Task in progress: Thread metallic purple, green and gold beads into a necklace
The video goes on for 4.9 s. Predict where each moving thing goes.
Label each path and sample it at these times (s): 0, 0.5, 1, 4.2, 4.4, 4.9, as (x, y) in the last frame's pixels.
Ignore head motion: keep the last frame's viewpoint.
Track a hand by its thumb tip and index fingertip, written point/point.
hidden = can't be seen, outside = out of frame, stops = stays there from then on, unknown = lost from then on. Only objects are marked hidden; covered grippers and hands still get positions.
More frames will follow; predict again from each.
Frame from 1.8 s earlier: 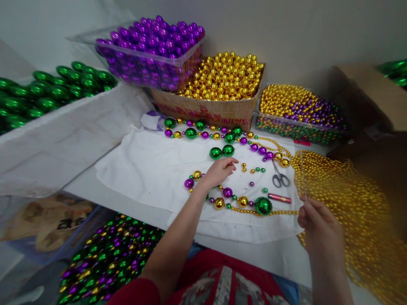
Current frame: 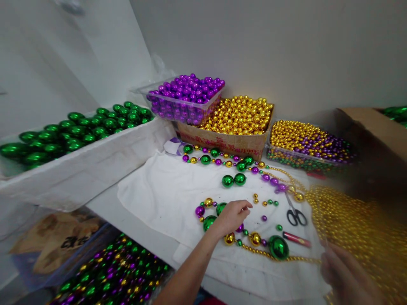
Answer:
long thin beading needle: hidden (319, 225) (278, 235) hidden (278, 228) (292, 223)
small gold bead: (256, 201) (258, 200) (254, 192) (256, 202) (264, 207) (280, 204)
left hand: (248, 211)/(254, 208) (258, 202)/(263, 201) (252, 193)/(257, 192) (259, 205)/(260, 205) (266, 208)/(267, 206) (279, 205)/(280, 204)
right hand: (328, 252)/(323, 246) (323, 250)/(321, 244) (294, 253)/(287, 250) unknown

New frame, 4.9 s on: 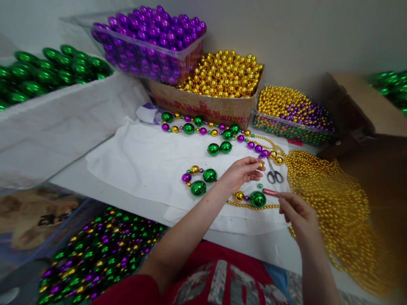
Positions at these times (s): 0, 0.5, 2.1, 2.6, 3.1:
small gold bead: (261, 164) (261, 165) (259, 172) (271, 183) hidden
left hand: (260, 166)/(261, 165) (260, 166)/(262, 165) (259, 171)/(261, 171) (272, 182)/(275, 180) (276, 195)/(283, 191)

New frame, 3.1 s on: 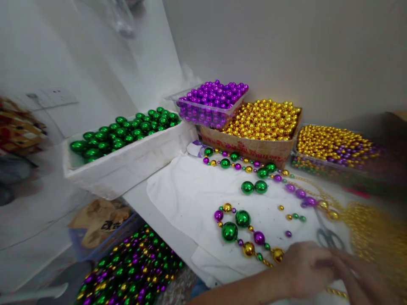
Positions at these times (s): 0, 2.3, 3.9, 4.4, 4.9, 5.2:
long thin beading needle: hidden (352, 242) hidden (375, 246) (378, 248) (377, 250)
partly strung multicolor bead necklace: (256, 245) (251, 237) hidden (255, 242) stops
small gold bead: hidden (308, 261) hidden (333, 278) stops
left hand: (341, 273)/(352, 269) (322, 281)/(323, 263) unknown
right hand: (335, 266)/(333, 256) (385, 252)/(377, 243) unknown

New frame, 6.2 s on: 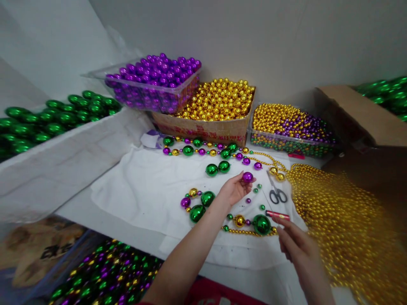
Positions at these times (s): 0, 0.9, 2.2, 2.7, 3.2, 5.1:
long thin beading needle: (266, 206) (254, 209) hidden (290, 205) (283, 206) hidden
large purple bead: (247, 177) (241, 182) hidden (284, 243) (284, 246) hidden
left hand: (244, 173)/(255, 179) (236, 176)/(246, 181) (260, 192)/(268, 195) (246, 184)/(247, 186) (255, 186)/(255, 184) (277, 211)/(277, 211)
right hand: (279, 227)/(274, 218) (265, 229)/(261, 223) unknown

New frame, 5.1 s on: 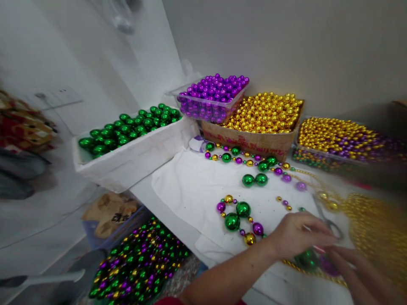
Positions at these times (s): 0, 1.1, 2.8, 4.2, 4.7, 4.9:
long thin beading needle: hidden (382, 236) hidden (299, 234) (297, 235) (300, 229)
partly strung multicolor bead necklace: hidden (278, 234) hidden (265, 235) (264, 236) (265, 242)
large purple bead: hidden (345, 278) hidden outside outside (322, 302)
large gold bead: (334, 206) (342, 199) (284, 201) (282, 196) (281, 196) (290, 204)
left hand: (340, 243)/(336, 242) (336, 210)/(345, 209) (279, 195)/(285, 199) (278, 196)/(282, 188) (277, 196)/(282, 190) (285, 201)/(290, 196)

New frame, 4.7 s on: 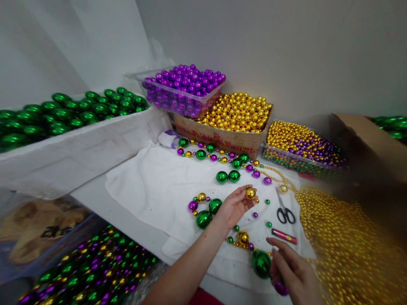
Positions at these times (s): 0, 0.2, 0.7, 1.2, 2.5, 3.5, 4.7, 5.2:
long thin beading needle: (262, 227) (264, 221) hidden hidden (304, 222) (258, 221) (259, 224) hidden
partly strung multicolor bead necklace: (233, 232) (234, 239) (225, 229) (224, 230) (235, 232) (231, 232) (234, 236) hidden
large purple bead: (280, 286) (278, 282) (277, 262) (278, 263) (293, 269) hidden hidden hidden
large gold bead: (250, 193) (257, 200) (272, 225) (272, 226) (309, 267) hidden hidden hidden
small purple bead: (255, 215) (255, 215) hidden hidden (255, 208) (246, 196) (250, 200) (269, 219)
left hand: (247, 193)/(251, 187) (253, 198)/(257, 193) (272, 214)/(275, 216) (273, 214)/(275, 217) (258, 210)/(260, 210) (244, 195)/(246, 194) (249, 202)/(248, 195) (270, 222)/(267, 217)
right hand: (274, 249)/(267, 241) (272, 242)/(268, 236) (274, 235)/(278, 227) (274, 236)/(277, 225) (312, 247)/(308, 236) (274, 255)/(267, 246) (276, 258)/(269, 251) unknown

